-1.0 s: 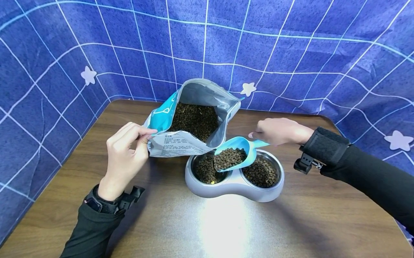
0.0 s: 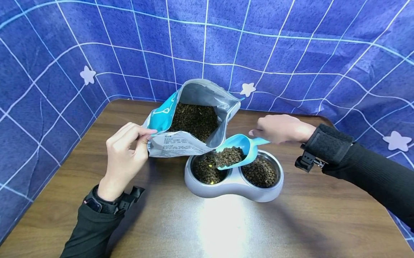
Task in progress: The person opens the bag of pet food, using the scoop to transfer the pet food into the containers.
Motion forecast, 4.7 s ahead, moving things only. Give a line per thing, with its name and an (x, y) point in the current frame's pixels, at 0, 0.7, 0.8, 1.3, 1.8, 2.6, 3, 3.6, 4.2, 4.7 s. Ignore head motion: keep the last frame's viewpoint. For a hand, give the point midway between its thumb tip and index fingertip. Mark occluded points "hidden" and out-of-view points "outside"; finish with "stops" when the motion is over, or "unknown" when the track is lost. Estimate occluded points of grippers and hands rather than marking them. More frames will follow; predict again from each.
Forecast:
light blue plastic scoop: (239, 150) (239, 148) (238, 148) (235, 145) (233, 147) (236, 147) (251, 136) (278, 126) (306, 131) (303, 139)
right hand: (255, 137) (251, 134) (250, 134) (246, 130) (246, 134) (254, 137) (269, 138) (294, 139) (315, 148) (310, 155)

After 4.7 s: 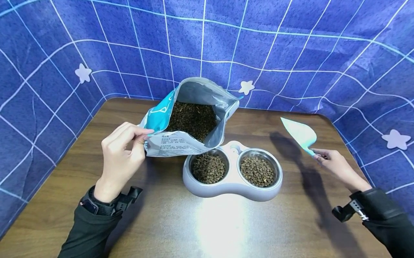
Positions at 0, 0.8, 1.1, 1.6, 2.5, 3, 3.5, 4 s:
light blue plastic scoop: (302, 136) (288, 144) (283, 148) (283, 147) (287, 153) stops
left hand: (143, 131) (143, 130) (143, 130) (143, 130) (142, 130) (142, 131) (145, 132) (159, 132)
right hand: (309, 153) (297, 159) (295, 161) (290, 163) (296, 123) (239, 103) (225, 105) (225, 104)

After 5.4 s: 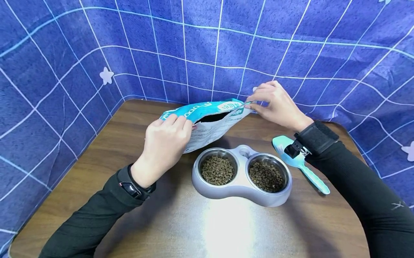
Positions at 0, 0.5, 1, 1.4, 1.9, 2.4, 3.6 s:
teal and silver pet food bag: (202, 123) (199, 124) (194, 125) (194, 125) (194, 126) (198, 128) (197, 128)
left hand: (183, 128) (181, 128) (199, 124) (196, 120) (192, 127) (155, 140) (156, 147)
right hand: (242, 105) (217, 117) (217, 116) (207, 121) (210, 121) (231, 114) (249, 110)

